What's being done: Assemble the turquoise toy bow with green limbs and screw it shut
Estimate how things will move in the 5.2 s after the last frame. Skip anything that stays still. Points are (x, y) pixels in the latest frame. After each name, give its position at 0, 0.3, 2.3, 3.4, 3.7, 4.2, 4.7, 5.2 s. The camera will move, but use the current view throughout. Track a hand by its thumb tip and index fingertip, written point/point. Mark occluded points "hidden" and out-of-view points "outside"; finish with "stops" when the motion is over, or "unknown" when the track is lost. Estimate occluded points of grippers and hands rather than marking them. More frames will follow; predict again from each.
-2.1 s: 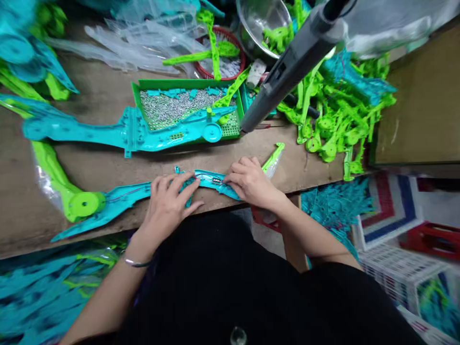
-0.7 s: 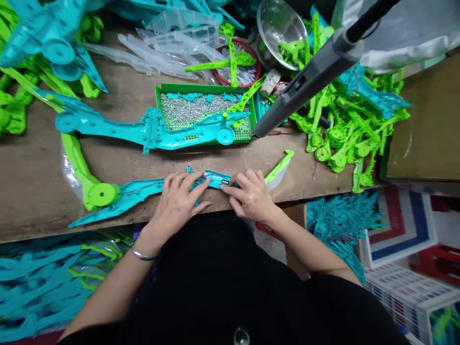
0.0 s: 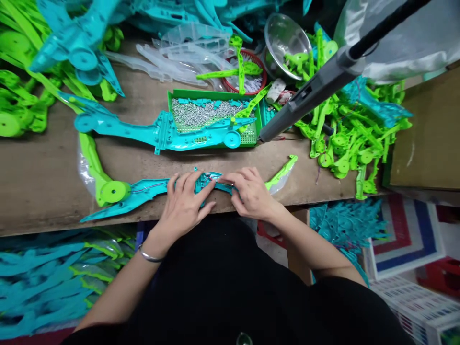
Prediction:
turquoise bow cover shell: (163, 132) (163, 132) (148, 151) (243, 167) (244, 166) (242, 165) (212, 163) (207, 174)
right hand: (236, 191)/(221, 181) (230, 190)/(216, 180) (230, 196)/(213, 147) (276, 200)/(267, 179) (276, 199)/(267, 178) (276, 197)/(267, 175) (252, 194)/(241, 168) (237, 193)/(231, 170)

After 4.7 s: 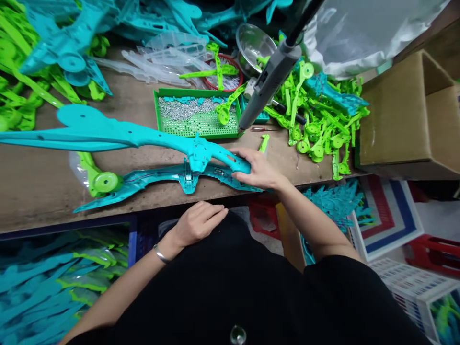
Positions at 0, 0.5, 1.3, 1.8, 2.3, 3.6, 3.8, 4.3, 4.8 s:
turquoise bow cover shell: (199, 153) (192, 167) (180, 176) (182, 175) (177, 169) (188, 165) (187, 166) (187, 166) (182, 170)
left hand: (217, 215)/(230, 211) (172, 217)/(178, 212) (151, 198)/(148, 180) (99, 200)/(86, 193) (64, 185)/(46, 172) (109, 191)/(110, 186) (107, 189)/(104, 185) (103, 192)/(104, 190) (90, 197)/(72, 182)
right hand: (236, 175)/(225, 153) (224, 178)/(217, 158) (215, 185)/(210, 155) (214, 182)/(215, 164) (217, 178)/(218, 159) (217, 177)/(217, 159) (217, 177)/(218, 160) (218, 177)/(218, 159) (216, 181)/(213, 161)

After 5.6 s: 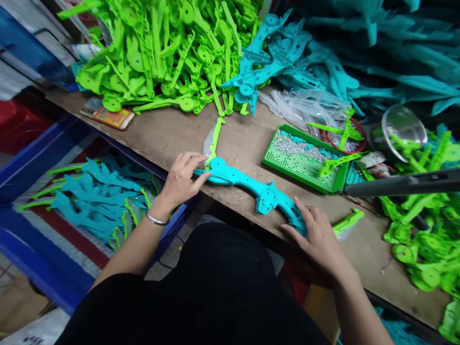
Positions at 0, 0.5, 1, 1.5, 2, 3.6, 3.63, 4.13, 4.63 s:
turquoise bow cover shell: (267, 197) (268, 196) (265, 197) (266, 196) (272, 197) (275, 196) (274, 196) (271, 196) (281, 187)
turquoise bow base with green limbs: (262, 205) (260, 204) (254, 206) (253, 202) (255, 199) (254, 199) (254, 199) (262, 204) (281, 191)
left hand: (212, 173)/(212, 161) (239, 185)/(251, 169) (273, 179)/(253, 180) (273, 180)/(253, 182) (305, 228)/(287, 227) (334, 237)/(317, 231) (333, 237)/(317, 231) (330, 233)/(313, 228) (306, 250)/(293, 250)
right hand: (285, 223)/(295, 197) (285, 215)/(294, 195) (286, 215)/(293, 195) (302, 219)/(292, 214) (300, 224)/(293, 215) (333, 255)/(320, 257) (334, 255)/(320, 257) (254, 162)/(253, 172) (221, 157)/(233, 168)

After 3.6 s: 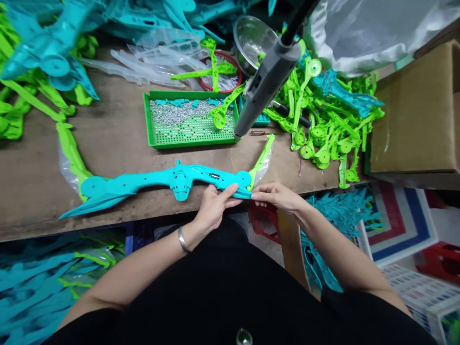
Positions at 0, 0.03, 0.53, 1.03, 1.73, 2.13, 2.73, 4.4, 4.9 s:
turquoise bow cover shell: (180, 179) (180, 179) (174, 183) (183, 165) (175, 174) (175, 171) (166, 170) (171, 161) (179, 174)
turquoise bow base with green limbs: (180, 189) (180, 189) (175, 192) (185, 170) (177, 180) (178, 176) (164, 179) (173, 167) (180, 179)
gray electric screwdriver: (267, 84) (267, 84) (267, 84) (267, 84) (267, 84) (267, 84) (267, 84) (124, 70) (134, 84)
left hand: (240, 183)/(236, 184) (240, 183)/(236, 183) (237, 182)/(233, 182) (211, 219)/(210, 222) (101, 195)/(116, 187) (100, 197)/(118, 207) (111, 189)/(129, 189) (117, 183)/(137, 182) (107, 182)/(134, 183)
right hand: (250, 197)/(250, 201) (250, 197)/(251, 201) (117, 165)/(138, 171) (85, 179)/(131, 175) (116, 189)/(150, 185) (109, 178)/(152, 182) (142, 156)/(148, 147) (95, 109)/(105, 101) unknown

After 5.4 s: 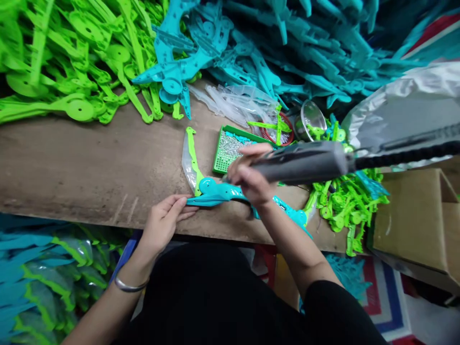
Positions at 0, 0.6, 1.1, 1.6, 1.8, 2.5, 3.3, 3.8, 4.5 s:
turquoise bow cover shell: (237, 194) (258, 199) (249, 200) (262, 204) (253, 203) (254, 203) (291, 209) stops
turquoise bow base with green limbs: (237, 199) (260, 210) (248, 209) (261, 212) (247, 210) (239, 207) (247, 211) stops
gray electric screwdriver: (291, 165) (286, 153) (347, 175) (388, 247) (368, 244) (344, 233) (362, 214) (380, 218) (374, 216)
left hand: (190, 197)/(192, 199) (191, 197)/(191, 197) (171, 196)/(172, 198) (260, 233)/(267, 208) (289, 238)/(302, 211) (288, 231)/(294, 211) (261, 153)/(260, 152) (259, 140)/(253, 139) (267, 201)/(265, 204)
right hand: (237, 169)/(233, 166) (260, 149)/(261, 147) (311, 170)/(303, 161) (354, 235)/(354, 228) (341, 234)/(334, 226) (324, 237)/(318, 233) (340, 208)/(340, 201) (350, 209)/(349, 201) (344, 209)/(337, 198)

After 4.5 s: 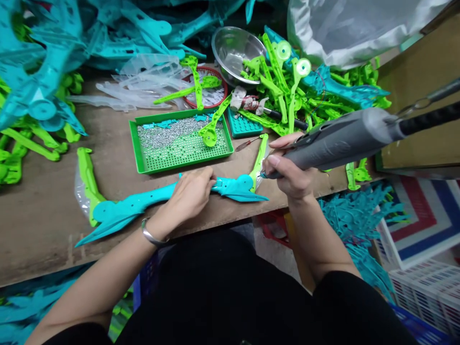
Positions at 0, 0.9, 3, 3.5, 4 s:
turquoise bow cover shell: (171, 193) (169, 187) (162, 189) (160, 186) (166, 183)
turquoise bow base with green limbs: (167, 199) (170, 198) (177, 197) stops
gray electric screwdriver: (332, 143) (321, 127) hidden (255, 119) (249, 102)
left hand: (214, 180)/(214, 184) (220, 184)/(213, 187) (214, 201)/(221, 183) stops
right hand: (272, 156)/(271, 144) (257, 146)/(260, 136) unknown

